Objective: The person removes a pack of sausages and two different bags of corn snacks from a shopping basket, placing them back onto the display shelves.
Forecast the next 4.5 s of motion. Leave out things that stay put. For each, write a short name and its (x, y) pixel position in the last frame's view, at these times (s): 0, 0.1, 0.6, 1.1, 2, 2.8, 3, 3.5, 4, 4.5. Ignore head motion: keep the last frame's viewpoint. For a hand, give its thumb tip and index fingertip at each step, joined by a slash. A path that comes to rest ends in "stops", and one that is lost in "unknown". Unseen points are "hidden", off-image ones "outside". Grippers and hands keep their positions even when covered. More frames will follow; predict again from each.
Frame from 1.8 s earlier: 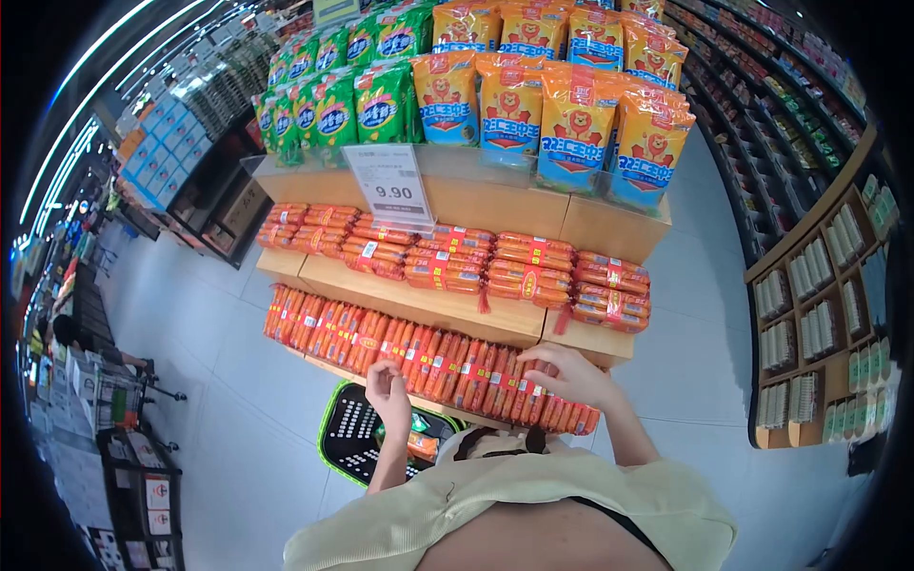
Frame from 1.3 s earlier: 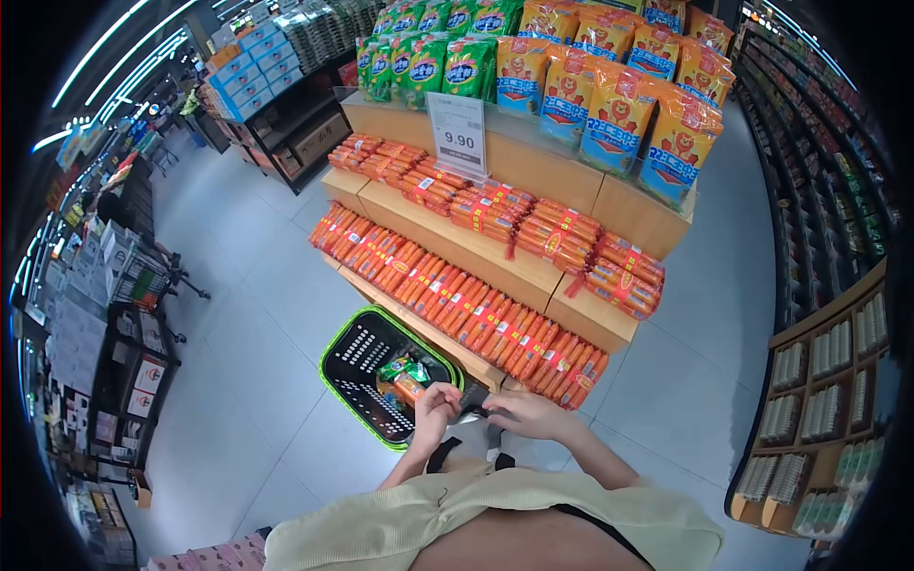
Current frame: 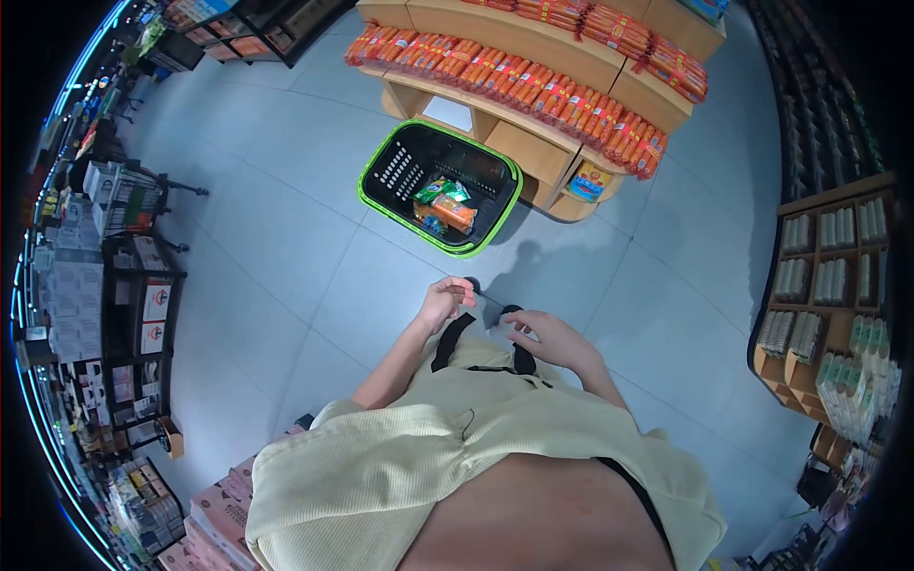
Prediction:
left hand: (454, 302)/(468, 287) (444, 303)/(458, 289) (359, 277)/(366, 266) (376, 236)/(382, 235) (334, 195)/(336, 199) (352, 204)/(355, 206) (353, 206)/(357, 206) (370, 200)/(374, 200) (389, 185)/(392, 185) (413, 210)/(421, 203)
right hand: (511, 337)/(509, 323) (495, 335)/(492, 321) (358, 282)/(362, 271) (409, 207)/(413, 201) (342, 188)/(351, 188) (403, 218)/(419, 208) (403, 223)/(416, 213) (397, 220)/(408, 216) (422, 211)/(428, 210) (435, 220)/(446, 222)

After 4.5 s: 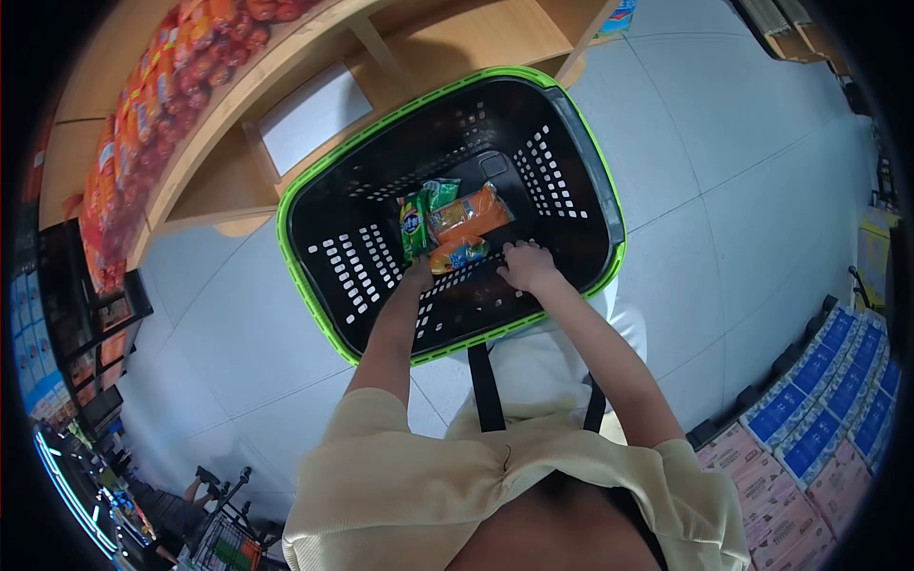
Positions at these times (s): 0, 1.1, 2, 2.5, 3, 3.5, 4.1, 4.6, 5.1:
orange and blue lion sausage bag: (457, 254) (578, 438) hidden hidden hidden hidden hidden hidden hidden

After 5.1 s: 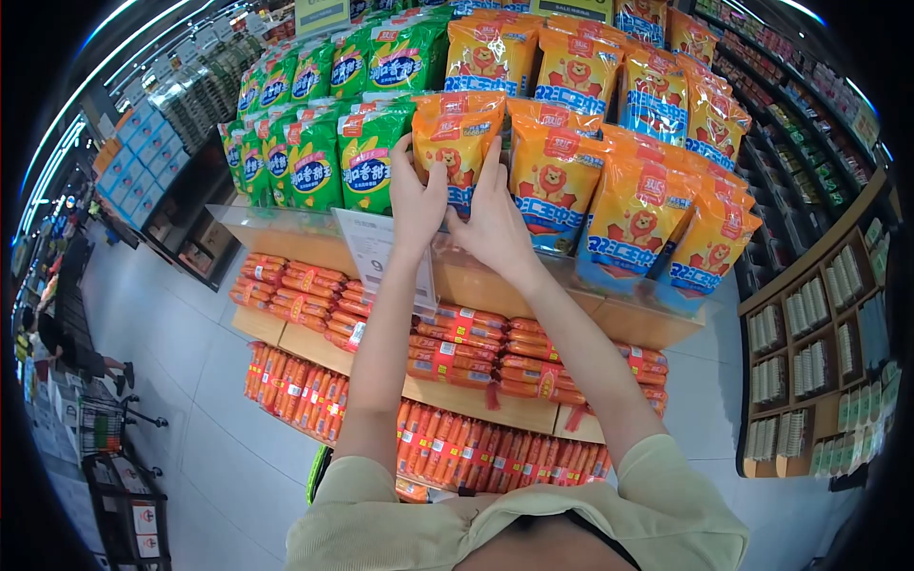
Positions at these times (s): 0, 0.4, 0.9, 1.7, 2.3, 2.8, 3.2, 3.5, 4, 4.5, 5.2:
left hand: (437, 162)/(414, 138) (441, 163)/(420, 134) (441, 164)/(419, 136) (433, 220)/(423, 195) (462, 487)/(467, 485) outside/(496, 564) outside outside outside outside (278, 562)/(282, 561)
right hand: (455, 206)/(509, 140) (462, 209)/(501, 162) (464, 205)/(486, 174) (452, 204)/(465, 199) (444, 273)/(450, 271) (518, 567)/(523, 565) outside outside outside (411, 559)/(414, 559) outside

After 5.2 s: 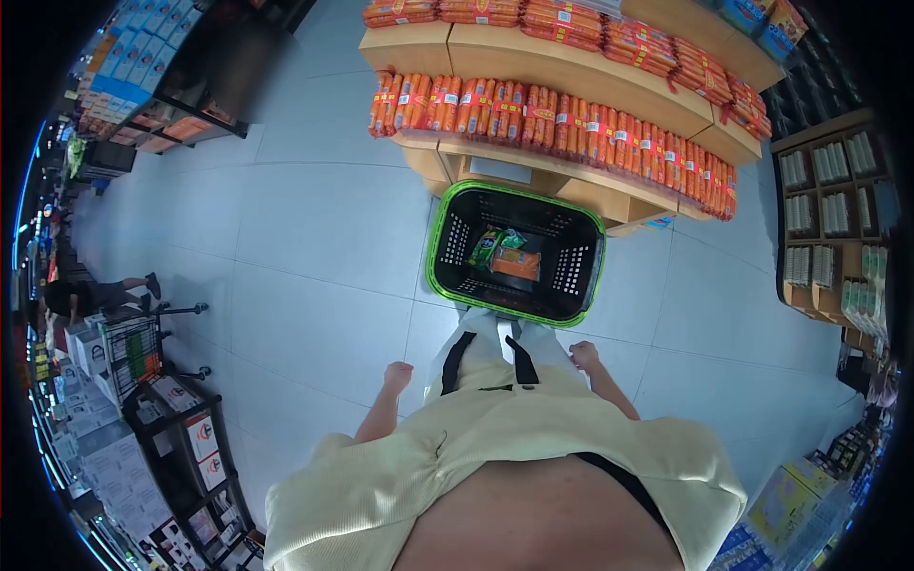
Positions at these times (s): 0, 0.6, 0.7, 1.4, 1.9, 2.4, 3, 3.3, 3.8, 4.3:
orange and blue lion sausage bag: (516, 264) (516, 264) (516, 264) (516, 264) (516, 264) (516, 264) (529, 260) (563, 279) (580, 370) (521, 385)
left hand: (408, 371)/(413, 368) (449, 296)/(457, 299) (448, 306)/(456, 309) (492, 330)/(497, 327) (506, 288)/(506, 286) (495, 272)/(490, 276) (523, 261)/(522, 265) (561, 291)/(561, 295) (557, 394)/(564, 365) (489, 436)/(502, 391)
right hand: (571, 345)/(572, 348) (554, 370)/(555, 372) (554, 381)/(556, 383) (584, 345)/(583, 345) (568, 312)/(568, 314) (556, 277)/(561, 282) (551, 284)/(563, 273) (552, 300)/(579, 284) (571, 386)/(577, 380) (504, 430)/(531, 412)

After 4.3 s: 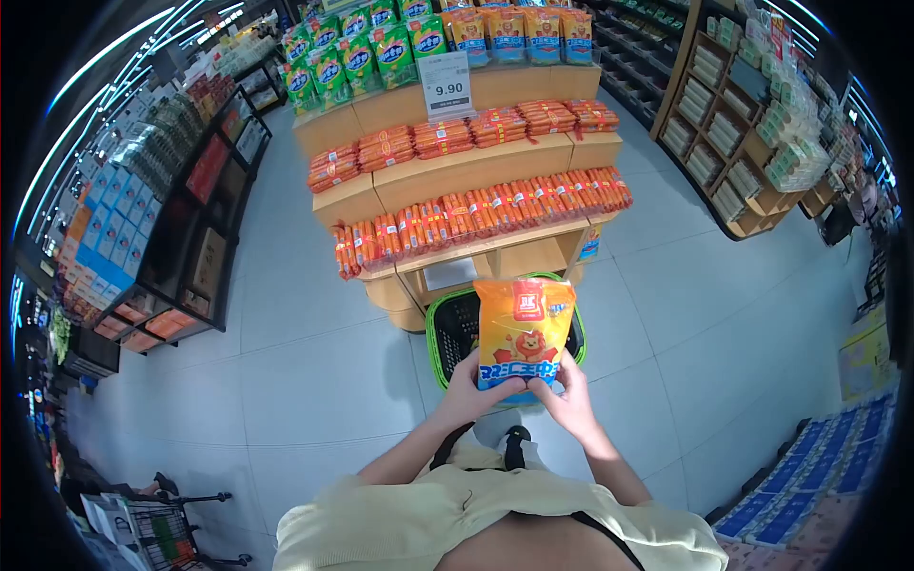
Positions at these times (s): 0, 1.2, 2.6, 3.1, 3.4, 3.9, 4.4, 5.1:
orange and blue lion sausage bag: (521, 340) (379, 286) (376, 235) (440, 218) (493, 182) (485, 104) (504, 19) (509, 31)
left hand: (519, 384)/(511, 351) (367, 297)/(370, 286) (357, 246)/(367, 235) (426, 226)/(433, 216) (476, 187)/(484, 179) (469, 107)/(474, 98) (504, 29)/(496, 22) (507, 43)/(497, 45)
right hand: (531, 381)/(541, 355) (376, 300)/(388, 301) (359, 242)/(378, 244) (430, 227)/(445, 228) (486, 198)/(500, 190) (491, 116)/(506, 103) (516, 28)/(528, 21) (522, 47)/(530, 36)

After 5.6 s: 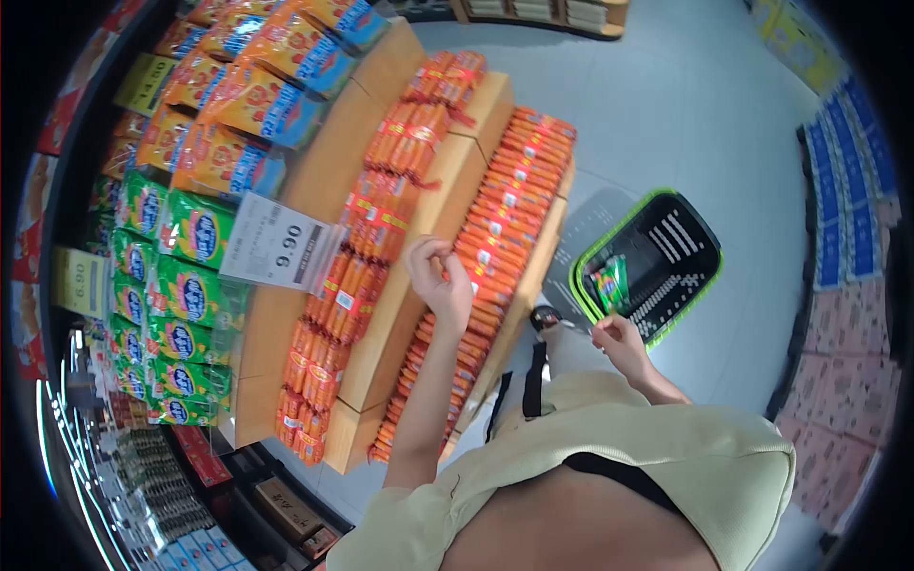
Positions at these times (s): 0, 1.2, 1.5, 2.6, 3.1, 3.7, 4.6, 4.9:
green corn snack bag: (607, 287) (607, 287) (607, 287) (607, 287) (607, 287) (609, 291) (705, 268) (755, 301)
left hand: (445, 250)/(442, 239) (638, 413)/(640, 393) (627, 383)/(627, 366) (664, 353)/(662, 353) (636, 299)/(630, 299) (628, 299)/(613, 307) (708, 295)/(705, 290) (753, 321)/(742, 300)
right hand: (593, 329)/(595, 332) (745, 443)/(743, 437) (743, 391)/(741, 385) (737, 287)/(734, 290) (683, 271)/(681, 270) (670, 263)/(667, 262) (719, 247)/(704, 263) (758, 293)/(751, 283)

